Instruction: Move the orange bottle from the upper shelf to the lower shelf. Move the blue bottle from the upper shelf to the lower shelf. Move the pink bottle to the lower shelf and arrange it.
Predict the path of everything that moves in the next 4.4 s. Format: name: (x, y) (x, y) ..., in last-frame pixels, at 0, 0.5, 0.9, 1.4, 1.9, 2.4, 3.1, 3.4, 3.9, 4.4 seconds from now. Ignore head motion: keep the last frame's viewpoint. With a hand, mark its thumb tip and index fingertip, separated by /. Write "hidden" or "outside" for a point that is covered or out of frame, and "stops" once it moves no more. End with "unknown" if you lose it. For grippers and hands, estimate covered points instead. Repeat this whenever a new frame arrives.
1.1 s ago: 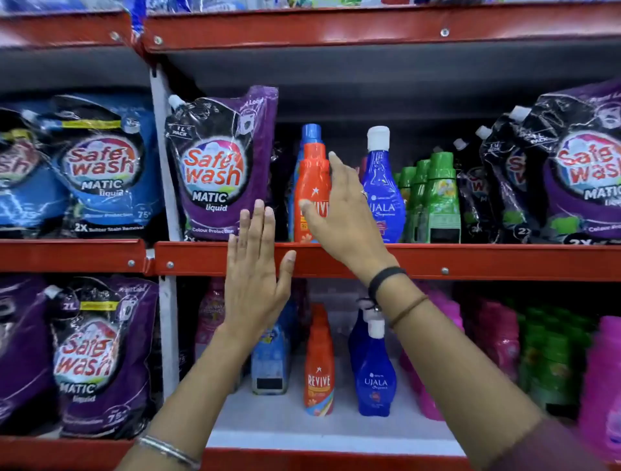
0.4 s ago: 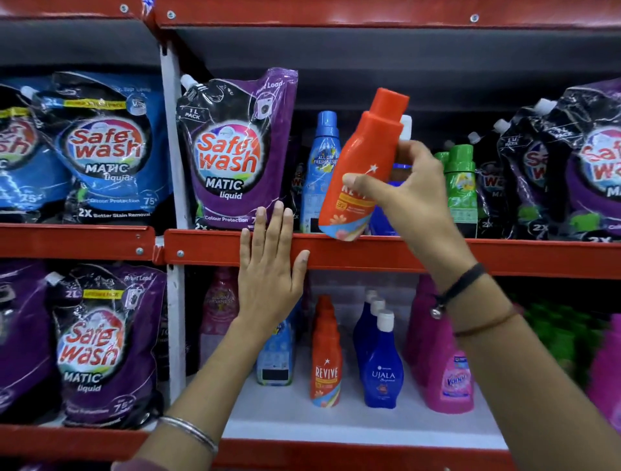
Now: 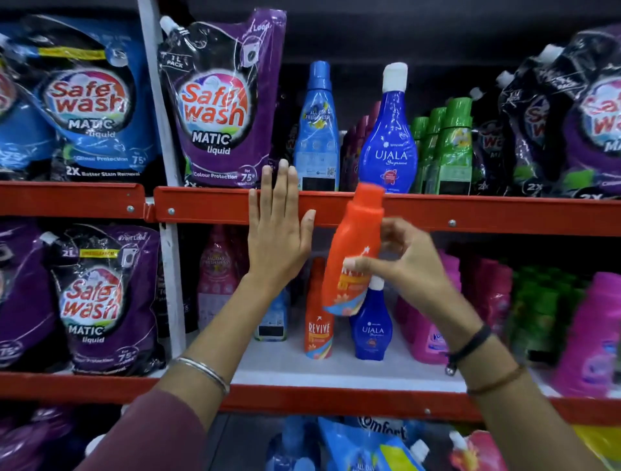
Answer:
orange Revive bottle: (353, 251) (324, 339) stops
blue Ujala bottle: (390, 136) (390, 136) (390, 136) (390, 136) (396, 132) (445, 164) (384, 328) (377, 332) stops
left hand: (308, 206)/(287, 166) (307, 206)/(290, 167) (307, 206)/(290, 167) (337, 210)/(319, 167) (358, 208)/(339, 167) (357, 209)/(339, 168) (357, 208)/(339, 169) (356, 208)/(338, 169) (368, 211)/(352, 168) (400, 206)/(382, 164)
right hand: (345, 266)/(360, 228) (315, 345)/(331, 317) (310, 347)/(325, 316) (406, 200)/(416, 186) (392, 148)/(407, 135) (447, 184)/(454, 164) (384, 342)/(392, 320) (377, 347)/(384, 327) (429, 328)/(435, 312) (571, 331)/outside

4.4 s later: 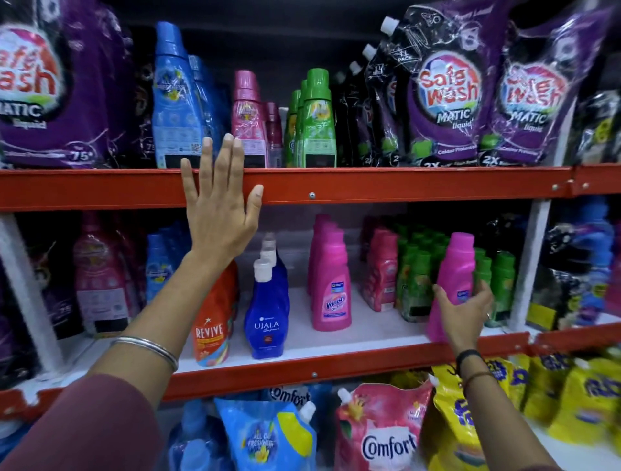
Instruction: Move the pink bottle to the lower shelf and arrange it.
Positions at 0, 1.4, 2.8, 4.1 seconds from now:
pink Vanish bottle: (453, 286) (337, 292) (341, 295) (337, 292)
left hand: (257, 181)/(234, 138) (256, 183)/(236, 142) (325, 307)/(324, 289) (240, 313)/(251, 297)
right hand: (433, 286)/(476, 283) (317, 300)/(361, 293) (379, 301)/(355, 298) (304, 309)/(282, 306)

